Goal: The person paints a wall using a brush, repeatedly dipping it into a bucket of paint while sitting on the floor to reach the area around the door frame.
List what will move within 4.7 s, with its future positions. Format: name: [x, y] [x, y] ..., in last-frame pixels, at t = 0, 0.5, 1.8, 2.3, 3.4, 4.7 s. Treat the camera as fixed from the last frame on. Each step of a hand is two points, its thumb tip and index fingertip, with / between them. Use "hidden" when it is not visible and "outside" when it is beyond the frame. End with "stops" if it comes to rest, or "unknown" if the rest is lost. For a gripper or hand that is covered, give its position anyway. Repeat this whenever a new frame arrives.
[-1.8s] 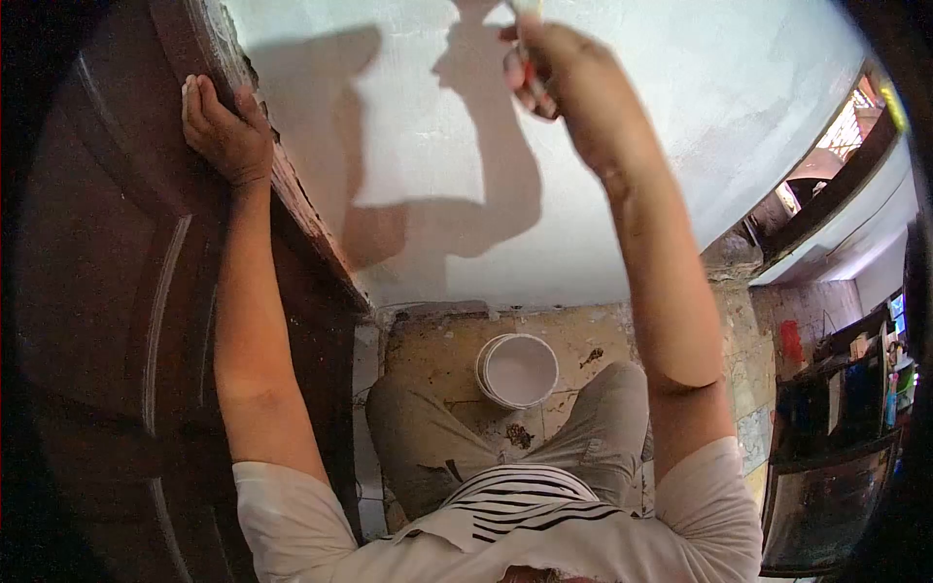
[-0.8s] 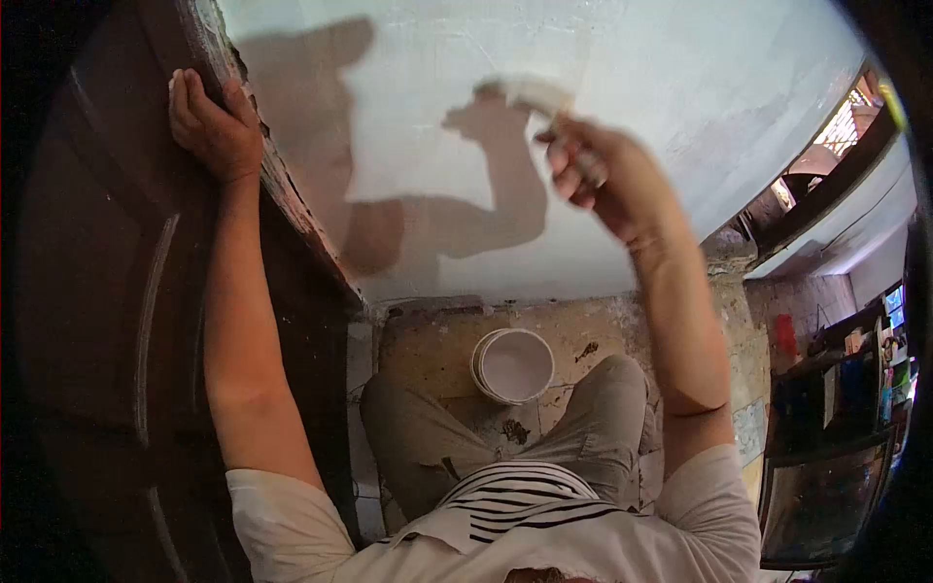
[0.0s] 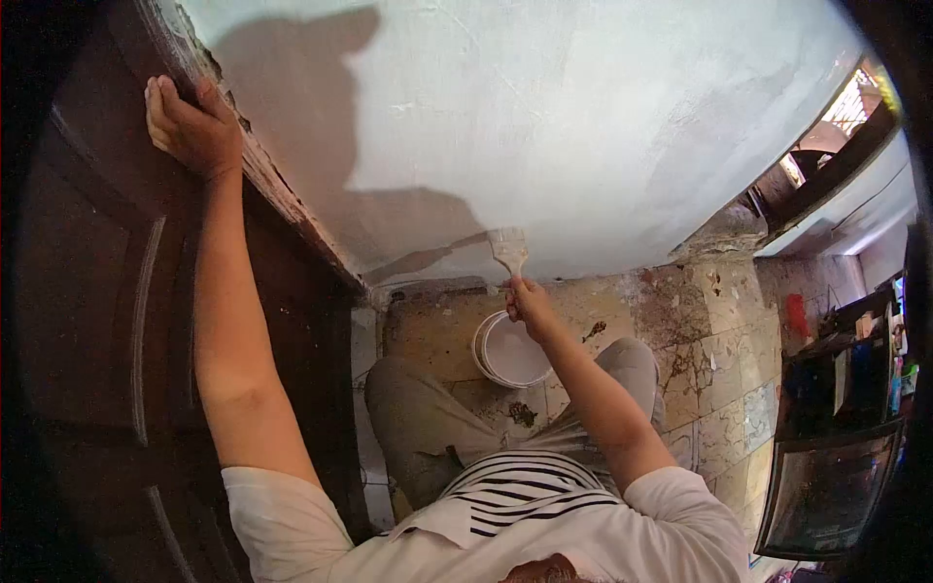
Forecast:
wide paintbrush: [510, 255] [612, 55] [517, 341] [521, 339] [539, 349] [643, 49]
left hand: [210, 73]/[170, 69] [212, 72]/[172, 69] [196, 87]/[163, 106] [195, 86]/[166, 105] [217, 74]/[178, 75] [214, 68]/[171, 67]
right hand: [517, 267]/[505, 279] [636, 89]/[601, 110] [520, 347]/[523, 345] [530, 342]/[535, 345] [553, 356]/[551, 368] [657, 85]/[631, 96]

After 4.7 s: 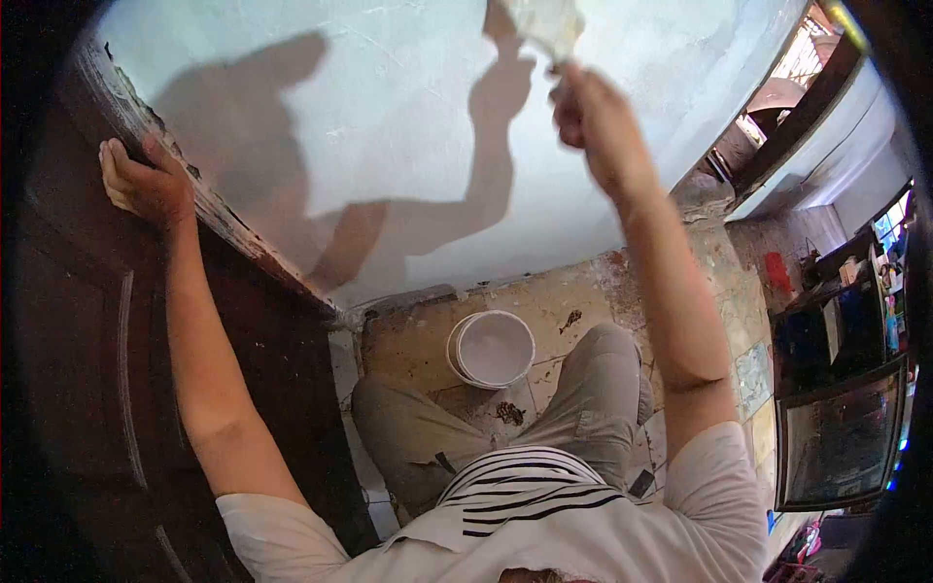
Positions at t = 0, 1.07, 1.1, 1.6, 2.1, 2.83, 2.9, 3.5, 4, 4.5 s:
wide paintbrush: [554, 32] [638, 3] [631, 5] [541, 231] [686, 25] [514, 209] [518, 184] [501, 113] [491, 228] [575, 41]
right hand: [573, 66]/[549, 82] [651, 13]/[621, 29] [643, 23]/[614, 39] [555, 235]/[541, 249] [698, 52]/[668, 59] [519, 213]/[512, 231] [522, 190]/[517, 207] [514, 146]/[496, 163] [504, 233]/[492, 247] [597, 82]/[573, 100]

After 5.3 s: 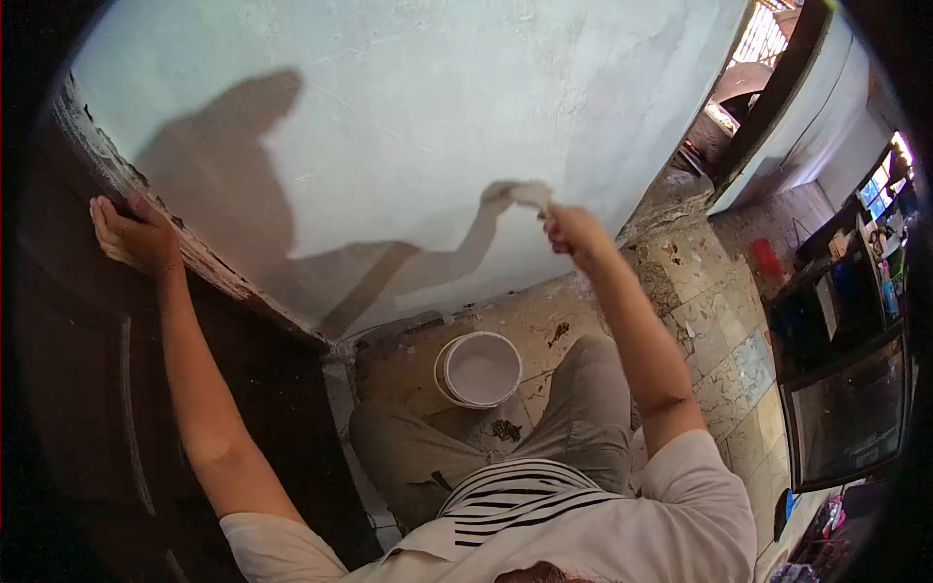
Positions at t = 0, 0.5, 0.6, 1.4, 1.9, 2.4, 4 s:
wide paintbrush: [536, 198] [546, 189] [538, 226] [571, 159] [500, 256] [438, 257] [476, 364]
right hand: [548, 199]/[541, 215] [557, 208]/[542, 223] [547, 239]/[536, 254] [583, 181]/[565, 195] [507, 263]/[500, 273] [446, 275]/[441, 287] [488, 362]/[492, 362]

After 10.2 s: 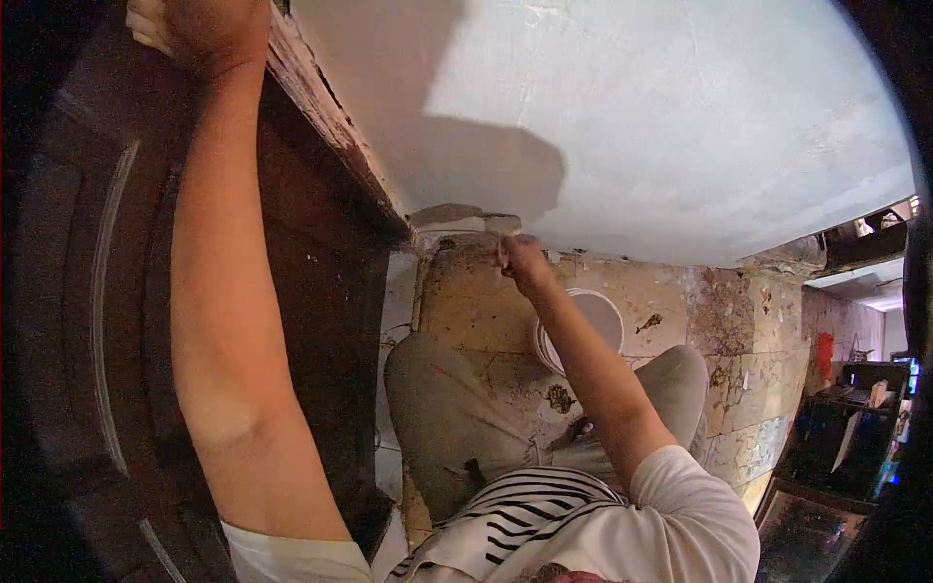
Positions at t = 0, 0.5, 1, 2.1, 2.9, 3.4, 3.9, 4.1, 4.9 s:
wide paintbrush: [503, 227] [545, 212] [537, 211] [600, 232] [593, 249] [653, 219] [625, 229] [663, 219] [654, 248]
right hand: [503, 232]/[497, 244] [547, 236]/[534, 247] [540, 212]/[532, 225] [602, 244]/[590, 253] [596, 252]/[588, 263] [654, 245]/[641, 258] [626, 230]/[619, 240] [668, 246]/[655, 254] [658, 260]/[646, 265]

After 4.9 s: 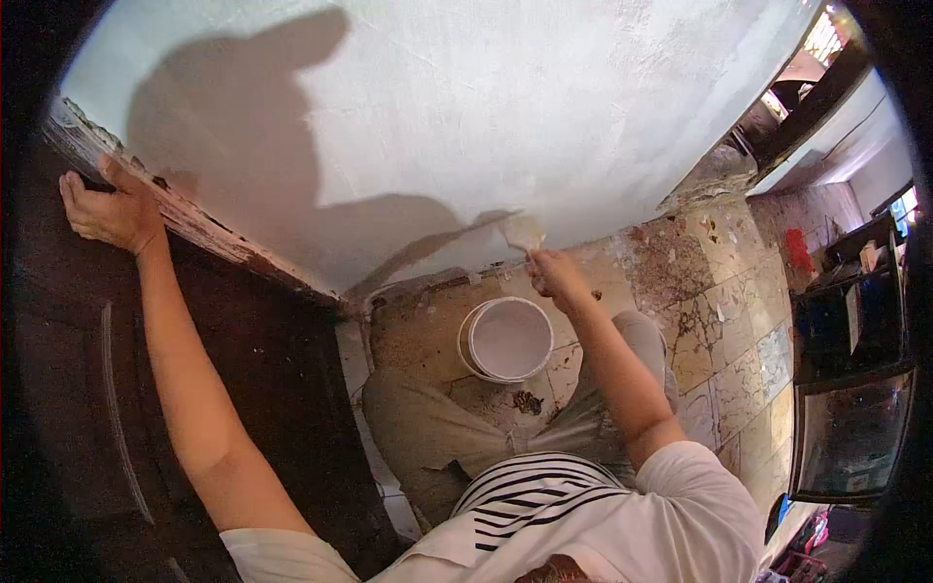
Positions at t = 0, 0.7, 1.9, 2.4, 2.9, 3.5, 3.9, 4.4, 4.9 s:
wide paintbrush: [525, 238] [541, 265] [512, 330] [521, 343] [545, 289] [570, 205] [551, 255] [611, 180] [582, 211]
left hand: [112, 145]/[77, 164] [107, 153]/[80, 177] [105, 157]/[82, 185] [108, 150]/[79, 174] [114, 145]/[80, 170] [116, 143]/[79, 162] stops
right hand: [532, 247]/[525, 256] [563, 284]/[561, 284] [520, 335]/[527, 337] [536, 350]/[541, 359] [561, 302]/[558, 313] [578, 219]/[576, 231] [553, 257]/[551, 267] [623, 208]/[612, 213] [589, 217]/[588, 229]

